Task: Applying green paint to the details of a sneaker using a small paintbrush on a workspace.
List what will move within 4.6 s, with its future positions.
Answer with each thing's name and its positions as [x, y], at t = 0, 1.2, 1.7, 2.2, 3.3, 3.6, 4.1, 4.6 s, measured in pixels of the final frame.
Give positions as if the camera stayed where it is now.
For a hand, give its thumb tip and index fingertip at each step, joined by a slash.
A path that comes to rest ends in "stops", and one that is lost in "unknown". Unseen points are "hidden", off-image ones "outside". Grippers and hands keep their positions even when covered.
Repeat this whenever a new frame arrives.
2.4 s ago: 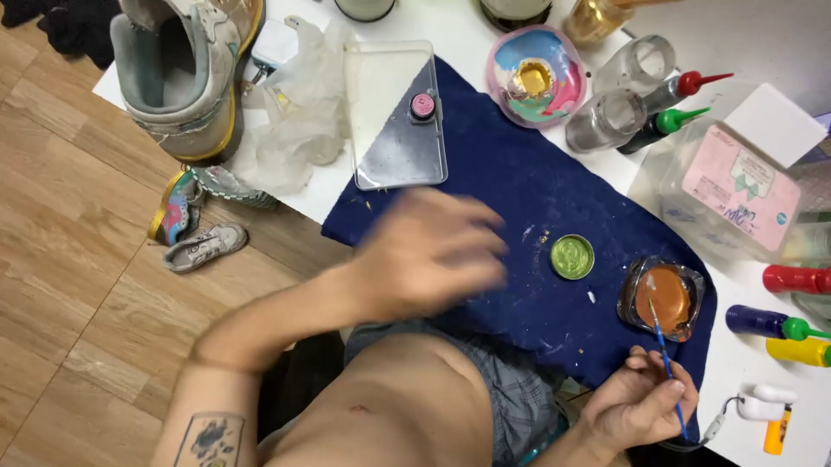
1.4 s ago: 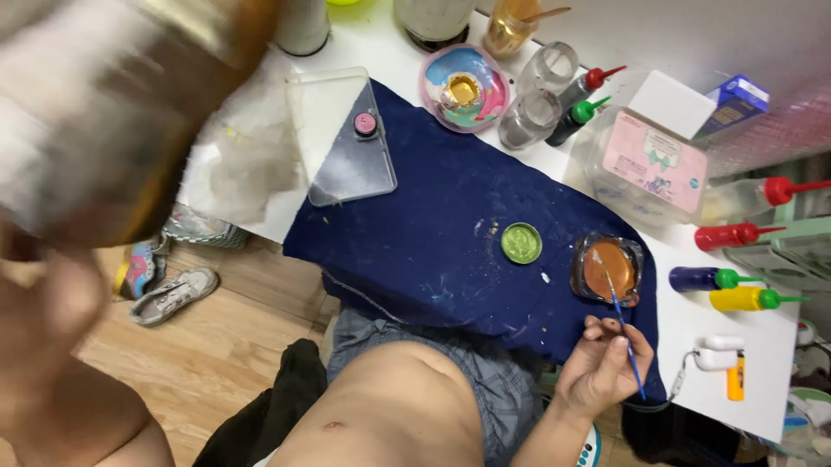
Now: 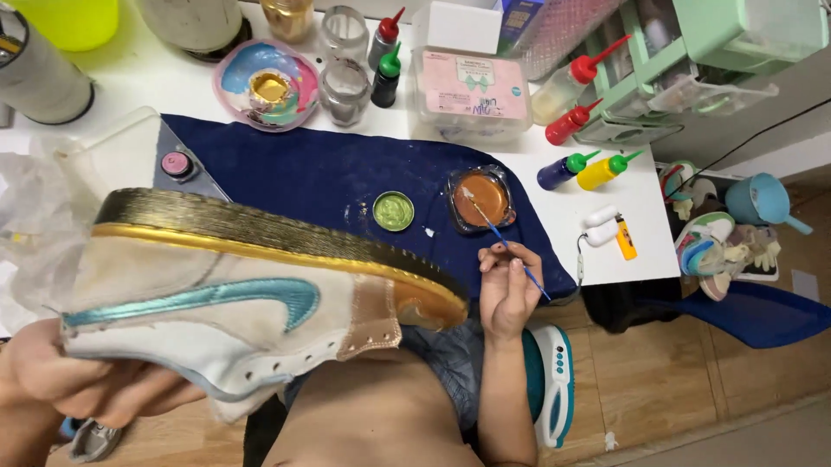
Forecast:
white and gold high-top sneaker: [253, 298] [278, 234] [258, 214] [269, 198] [223, 254] [228, 250] [222, 230] [232, 224]
thin blue paintbrush: [508, 248] [512, 249] [512, 248] [512, 246] [506, 250] [461, 267] [389, 278] [360, 258]
left hand: [186, 379]/[214, 359] [229, 337]/[218, 290] [247, 291]/[247, 255] [255, 266]/[231, 203] [189, 285]/[203, 252] [202, 278]/[219, 248] [223, 278]/[246, 281] [235, 275]/[246, 282]
right hand: [514, 263]/[510, 250] [514, 259]/[510, 246] [518, 260]/[516, 246] [517, 261]/[516, 246] [513, 261]/[509, 245] [468, 274]/[463, 267] [395, 288]/[389, 283] [364, 265]/[355, 263]

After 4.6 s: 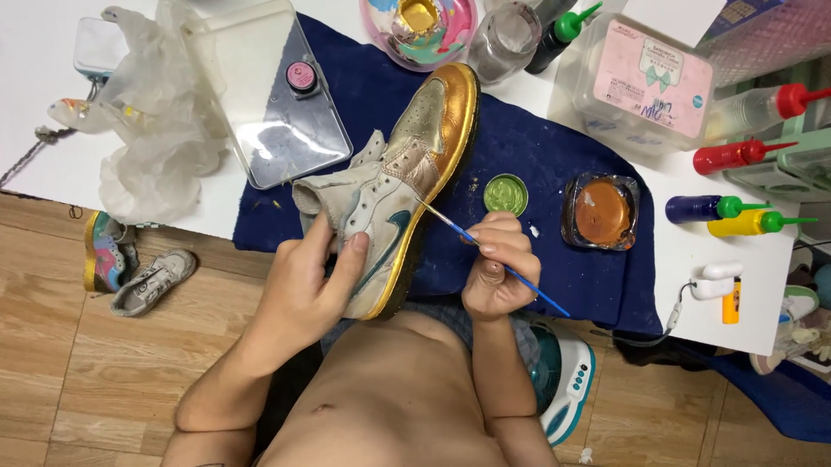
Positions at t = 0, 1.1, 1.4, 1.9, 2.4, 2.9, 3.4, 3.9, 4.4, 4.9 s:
thin blue paintbrush: [491, 254] [489, 253] [488, 251] [491, 249] [491, 247] [493, 251] [497, 253] [505, 255] [507, 246] [513, 248]
left hand: [360, 234]/[363, 241] [360, 241]/[356, 253] [361, 240]/[354, 255] [360, 240]/[355, 252] [363, 241]/[359, 248] [362, 240]/[361, 245] [363, 241]/[361, 248] [359, 247]/[348, 256] [354, 241]/[346, 216] [355, 240]/[338, 238]
right hand: [496, 265]/[479, 255] [494, 264]/[475, 253] [494, 258]/[474, 250] [496, 255]/[476, 247] [498, 251]/[477, 245] [499, 254]/[477, 248] [501, 254]/[479, 248] [506, 255]/[487, 249] [511, 250]/[492, 242] [521, 253]/[504, 245]

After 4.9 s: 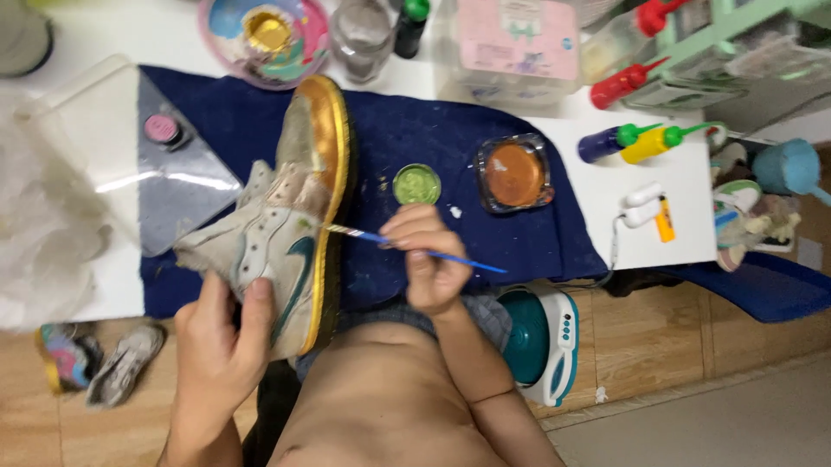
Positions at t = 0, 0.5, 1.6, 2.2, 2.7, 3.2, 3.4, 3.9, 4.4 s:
white and gold high-top sneaker: [288, 218] [300, 215] [355, 187] [333, 177] [345, 180] [340, 181] [341, 181] [336, 187] [322, 189]
thin blue paintbrush: [413, 248] [482, 225] [521, 221] [432, 303] [426, 306] [428, 307] [429, 303] [432, 309] [488, 272]
left hand: [258, 286]/[245, 287] [279, 276]/[286, 287] [304, 279]/[313, 269] [322, 277]/[322, 271] [337, 291]/[329, 275] [335, 292]/[325, 270] [335, 295]/[328, 273] [329, 299]/[324, 285] [318, 283]/[302, 278]
right hand: [419, 251]/[405, 246] [469, 213]/[462, 213] [517, 213]/[500, 211] [421, 309]/[408, 292] [410, 309]/[396, 291] [415, 303]/[397, 289] [415, 302]/[399, 290] [411, 308]/[397, 290] [493, 281]/[466, 265]

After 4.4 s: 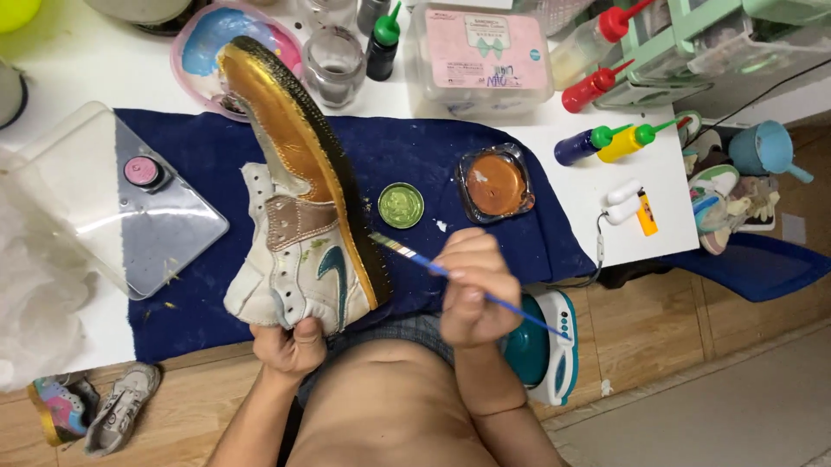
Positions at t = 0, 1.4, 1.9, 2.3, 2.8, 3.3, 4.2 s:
white and gold high-top sneaker: [305, 214] [276, 212] [294, 213] [293, 210] [254, 230] [295, 203] [298, 197]
thin blue paintbrush: [469, 285] [548, 202] [530, 187] [526, 192] [477, 249] [452, 229] [480, 234]
left hand: [308, 308]/[292, 304] [313, 301]/[302, 316] [338, 271]/[325, 289] [339, 274]/[323, 291] [243, 326]/[245, 342] [275, 298]/[259, 275] [277, 299]/[261, 281]
right hand: [474, 293]/[448, 279] [539, 232]/[534, 202] [530, 202]/[536, 201] [524, 208]/[528, 202] [460, 244]/[450, 236] [440, 218]/[431, 220] [465, 220]/[445, 222]

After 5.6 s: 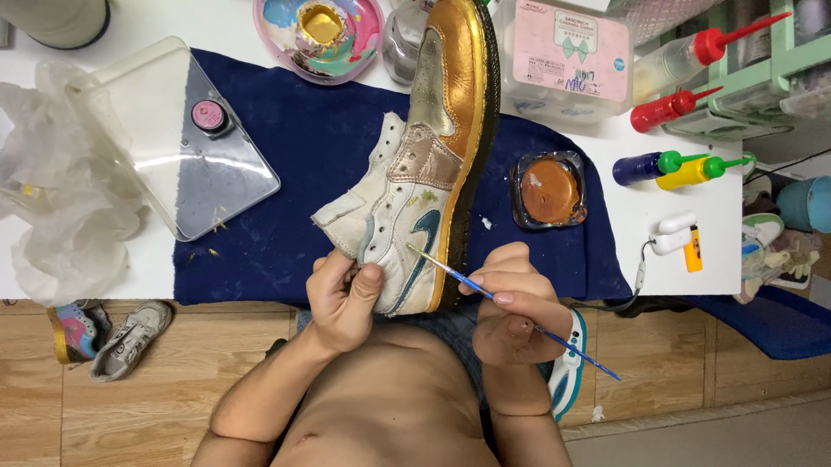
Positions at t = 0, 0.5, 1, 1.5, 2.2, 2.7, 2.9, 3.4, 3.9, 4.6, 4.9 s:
white and gold high-top sneaker: [425, 175] [424, 176] [422, 176] [420, 173] [428, 171] [448, 175] [451, 172] stops
thin blue paintbrush: [514, 311] [515, 315] [514, 322] [520, 326] [534, 328] [546, 335] [543, 333] [542, 336] [541, 329] [541, 333] [547, 333]
left hand: [367, 268]/[377, 254] [369, 268]/[378, 263] [366, 271]/[374, 262] [368, 272]/[372, 264] [372, 270]/[375, 266] [393, 272]/[393, 270] [394, 272]/[396, 266] [397, 272]/[401, 257] [396, 275]/[398, 252] [394, 268]/[398, 250] [394, 267]/[396, 254]
right hand: [520, 322]/[492, 310] [517, 323]/[488, 310] [514, 331]/[486, 313] [520, 337]/[488, 317] [539, 338]/[504, 320] [543, 345]/[512, 326] [544, 346]/[510, 325] [540, 343]/[506, 323] stops

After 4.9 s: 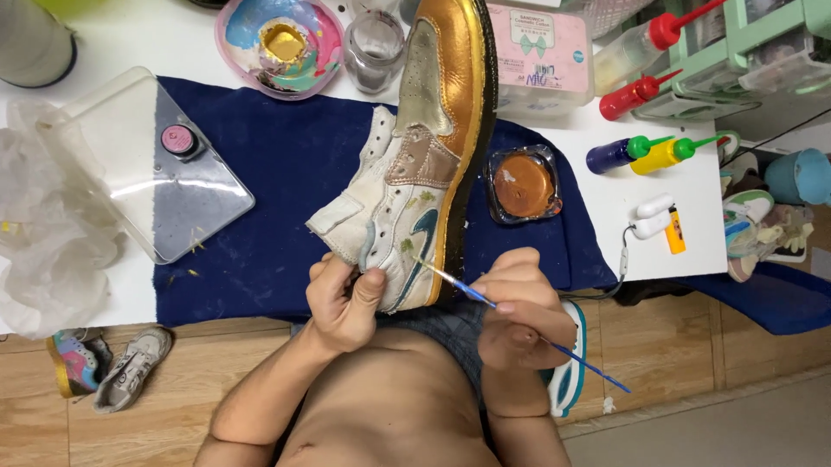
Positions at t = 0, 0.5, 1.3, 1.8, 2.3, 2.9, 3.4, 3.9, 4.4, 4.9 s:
thin blue paintbrush: [519, 323] [515, 328] [516, 321] [515, 325] [516, 326] [513, 324] [505, 326] stops
right hand: [515, 329]/[485, 314] [508, 337]/[479, 317] [523, 333]/[495, 315] [522, 338]/[496, 321] [525, 338]/[499, 322] [523, 340]/[495, 324] [509, 333]/[484, 321] [505, 335]/[481, 322] [509, 339]/[482, 323] [499, 340]/[474, 323]

